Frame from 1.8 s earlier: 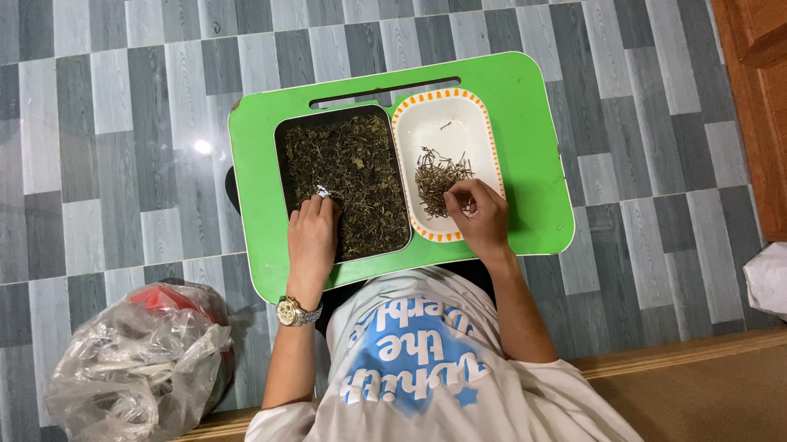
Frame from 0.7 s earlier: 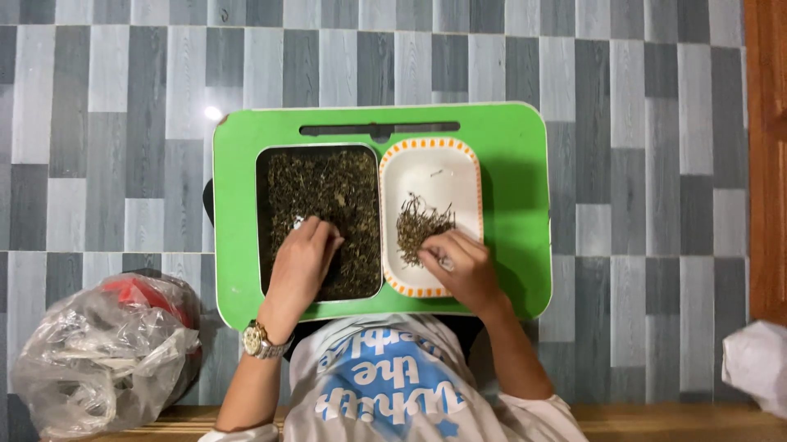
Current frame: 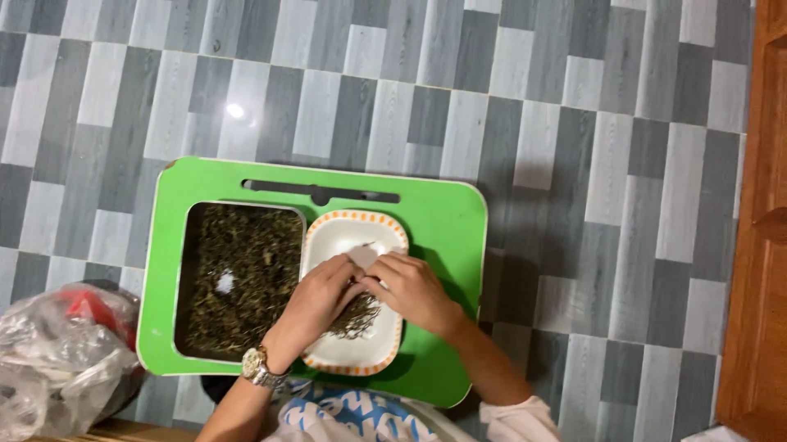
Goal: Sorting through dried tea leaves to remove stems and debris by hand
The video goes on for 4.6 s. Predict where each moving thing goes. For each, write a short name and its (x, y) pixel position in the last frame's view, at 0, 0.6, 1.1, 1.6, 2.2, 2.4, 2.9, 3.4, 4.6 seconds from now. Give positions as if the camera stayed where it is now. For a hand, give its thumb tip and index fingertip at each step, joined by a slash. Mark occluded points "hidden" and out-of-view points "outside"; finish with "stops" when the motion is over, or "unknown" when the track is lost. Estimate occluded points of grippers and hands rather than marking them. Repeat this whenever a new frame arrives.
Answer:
loose dried tea leaves: (240, 280) (240, 280) (240, 280) (240, 280) (242, 285) (233, 284) (246, 278) (249, 275) (252, 267)
left hand: (366, 287)/(357, 282) (357, 287)/(349, 281) (363, 295)/(360, 291) (373, 306)/(370, 295) (263, 307)/(242, 272) (247, 305)/(242, 280) (252, 307)/(241, 285) (253, 302)/(255, 293) (247, 306)/(248, 288)
right hand: (363, 277)/(369, 279) (366, 287)/(364, 278) (365, 288)/(368, 281) (371, 288)/(374, 285) (360, 281)/(361, 279) (341, 286)/(345, 286) (270, 316)/(275, 283) (268, 298)/(266, 292) (256, 308)/(258, 293)

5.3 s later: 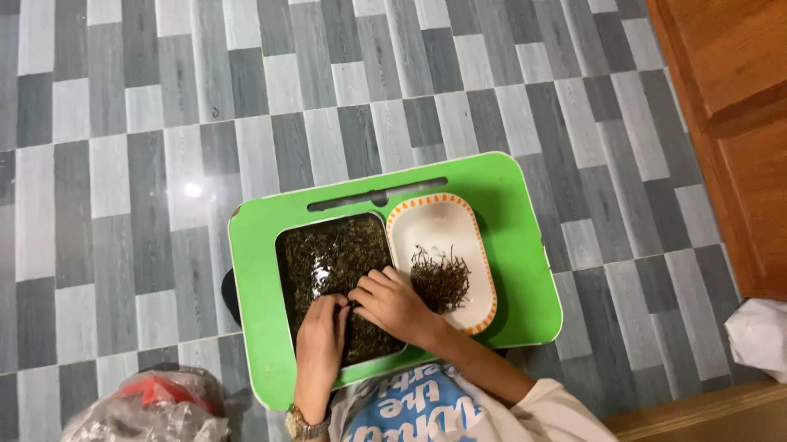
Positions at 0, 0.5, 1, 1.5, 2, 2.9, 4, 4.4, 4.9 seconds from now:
left hand: (345, 313)/(343, 304) (356, 320)/(356, 317) (361, 318)/(358, 310) (364, 313)/(360, 300) (342, 296)/(332, 279) (356, 296)/(348, 298) (343, 297)/(352, 283) (349, 291)/(351, 284) (339, 300)/(349, 297)
right hand: (355, 309)/(353, 295) (358, 310)/(359, 306) (366, 311)/(364, 304) (368, 306)/(368, 301) (400, 290)/(405, 295) (429, 272)/(433, 272) (420, 278)/(422, 278) (419, 278)/(420, 279) (416, 284)/(419, 283)

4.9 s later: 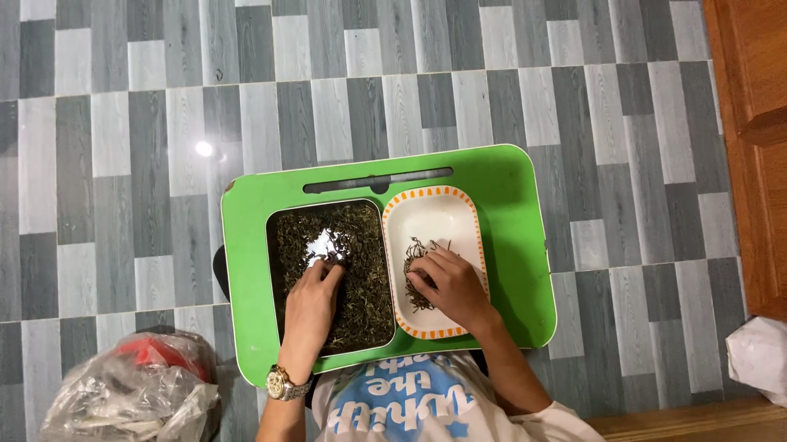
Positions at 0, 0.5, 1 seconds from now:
left hand: (331, 280)/(342, 278) (348, 279)/(339, 283) (362, 283)/(363, 283)
right hand: (411, 273)/(415, 272) (407, 274)/(410, 275) (392, 289)/(396, 288)

